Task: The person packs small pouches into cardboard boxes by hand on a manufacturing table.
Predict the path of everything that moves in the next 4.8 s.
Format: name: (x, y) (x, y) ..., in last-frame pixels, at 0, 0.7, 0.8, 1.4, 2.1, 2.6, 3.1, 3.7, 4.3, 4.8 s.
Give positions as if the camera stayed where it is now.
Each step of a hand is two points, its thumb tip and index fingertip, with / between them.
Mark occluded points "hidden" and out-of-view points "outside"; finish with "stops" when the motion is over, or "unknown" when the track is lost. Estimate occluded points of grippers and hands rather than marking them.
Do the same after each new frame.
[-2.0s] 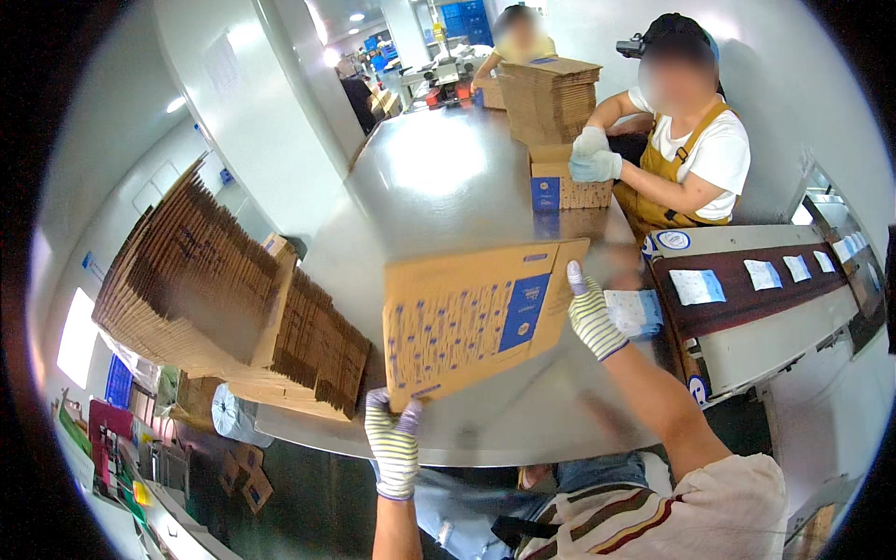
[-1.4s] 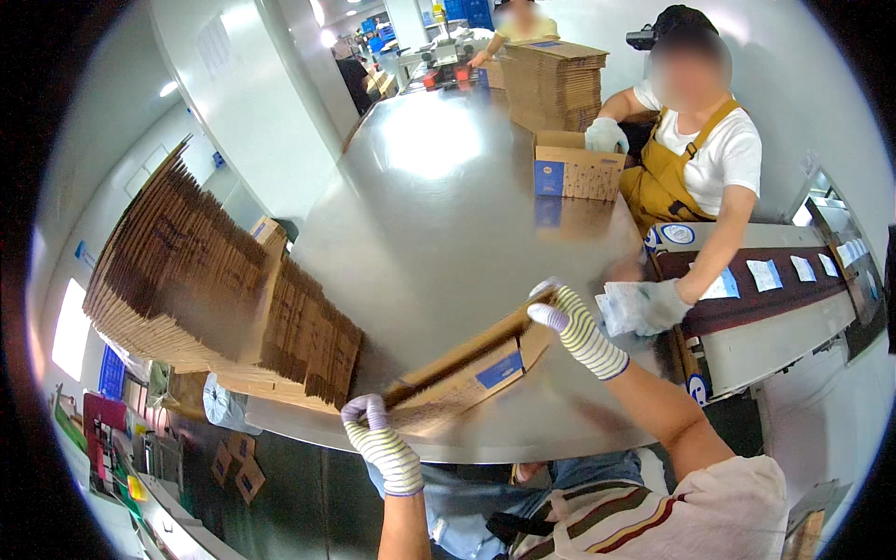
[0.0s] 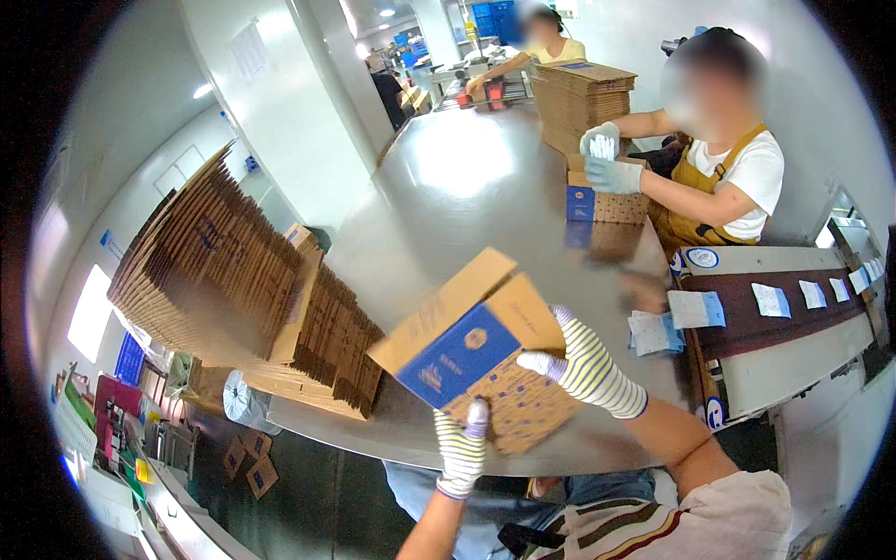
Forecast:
brown cardboard box with blue label: (476, 353) (493, 384) (496, 378) (474, 367) (471, 367) (470, 364) (469, 362) (463, 365) (463, 367) (456, 367)
bunch of white and blue pouches: hidden hidden hidden hidden (655, 328) (655, 328) (655, 328) (655, 328) (655, 328) (592, 407)
left hand: (492, 407)/(467, 386) (431, 454)/(411, 417) (467, 458)/(452, 421) (514, 436)/(489, 440) (516, 432)/(489, 438) (514, 432)/(490, 434) (515, 430)/(490, 434) (507, 432)/(499, 399) (508, 430)/(499, 398) (513, 428)/(502, 397)
right hand: (528, 355)/(539, 311) (495, 429)/(499, 401) (498, 429)/(507, 401) (493, 371)/(492, 377) (489, 371)/(485, 376) (490, 371)/(484, 375) (491, 371)/(484, 375) (481, 367)/(474, 362) (659, 308)/(651, 295) (605, 410)/(597, 373)

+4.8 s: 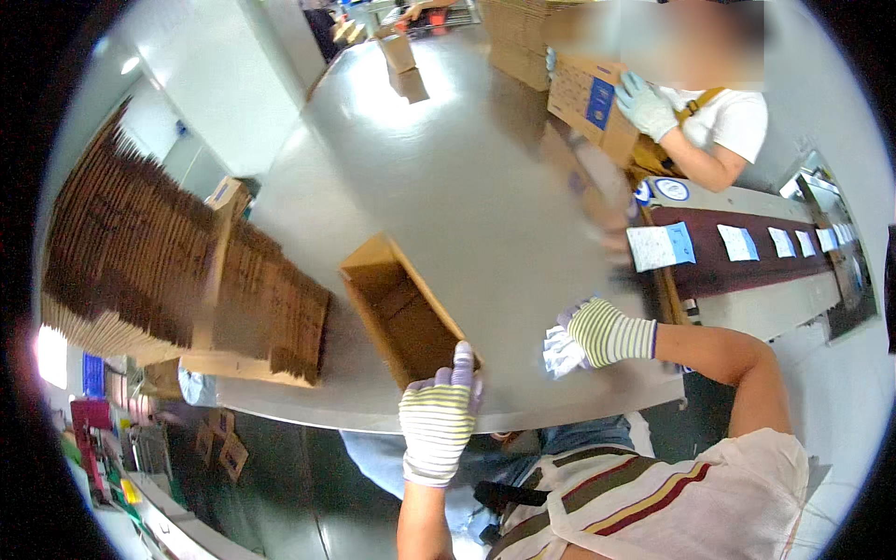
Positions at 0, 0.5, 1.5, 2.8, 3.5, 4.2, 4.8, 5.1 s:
brown cardboard box with blue label: (406, 315) (390, 283) (397, 335) (410, 315) (405, 312) (392, 340) (418, 336) (421, 335)
bunch of white and blue pouches: (566, 350) (398, 328) (432, 398) hidden hidden (411, 402) stops
bunch of white and blue pouches: hidden (630, 270) (630, 270) (618, 303) (371, 316) (398, 355) (439, 373) (444, 372)
left hand: (480, 382)/(464, 347) (484, 382)/(468, 362) (443, 370)/(434, 362) (471, 365)/(451, 362) (475, 364)/(454, 356) (403, 312)/(400, 304) (422, 353)/(408, 328) (427, 346)/(413, 325)
right hand: (577, 351)/(565, 309) (413, 350)/(398, 316) (467, 407)/(425, 340) (628, 312)/(620, 281) (394, 340)/(363, 290) (443, 448)/(425, 405) (538, 328)/(532, 296) (671, 220)/(670, 213)

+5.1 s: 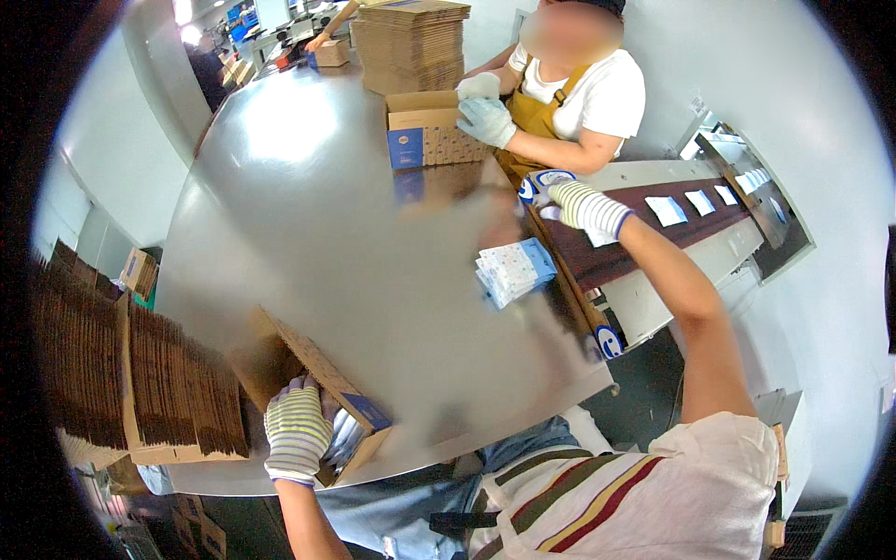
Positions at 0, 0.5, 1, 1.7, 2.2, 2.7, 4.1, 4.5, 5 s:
brown cardboard box with blue label: (319, 392) (307, 400) (300, 394) (320, 418) (310, 388) (285, 176) (260, 80) stops
bunch of white and blue pouches: (514, 270) (514, 270) (470, 393) (252, 361) (298, 350) (298, 350) hidden hidden hidden
brown cardboard box with blue label: hidden hidden hidden hidden hidden hidden (300, 315) (348, 402) (332, 410)
left hand: (327, 402)/(309, 384) (324, 405)/(306, 392) (333, 402)/(315, 386) (341, 396)/(324, 387) (359, 400)/(342, 392) unknown
right hand: (543, 217)/(542, 210) (512, 247)/(496, 236) (498, 398)/(471, 364) (289, 369)/(262, 316) (413, 511)/(392, 509) (311, 259)/(293, 248) (424, 237)/(408, 222) (387, 280)/(392, 265) (350, 356)/(347, 330)

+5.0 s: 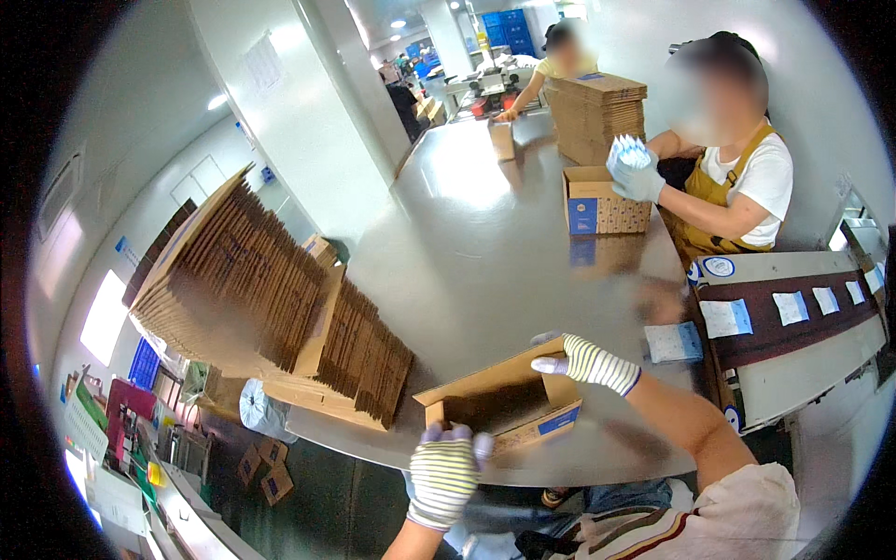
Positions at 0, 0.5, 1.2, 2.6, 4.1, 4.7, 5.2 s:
brown cardboard box with blue label: (504, 403) (506, 405) (493, 363) (479, 387) stops
left hand: (485, 433)/(462, 431) (505, 395)/(488, 400) (507, 417)/(487, 392) (520, 451)/(507, 437) stops
right hand: (534, 368)/(535, 349) (545, 371)/(536, 360) (529, 379)/(543, 338) (490, 388)/(482, 379) stops

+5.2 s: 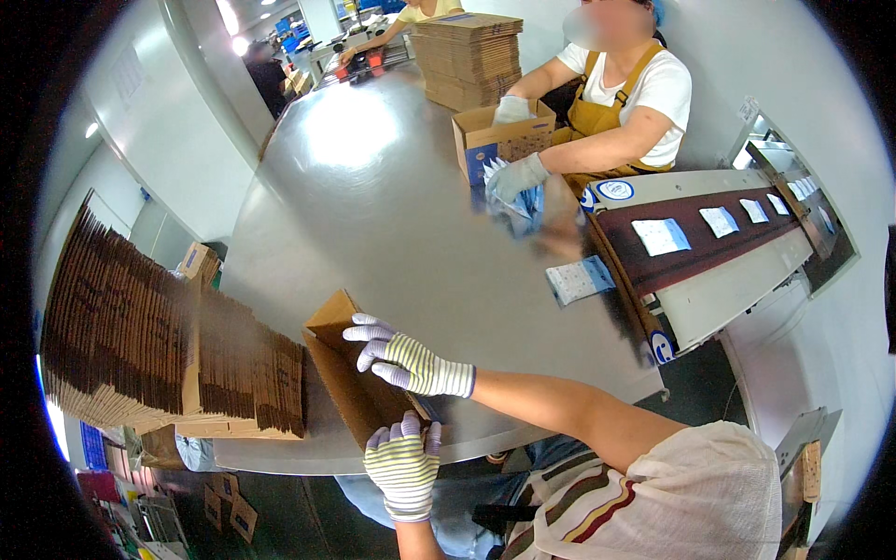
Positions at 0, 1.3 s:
right hand: (371, 372)/(367, 369) (410, 371)/(405, 357)

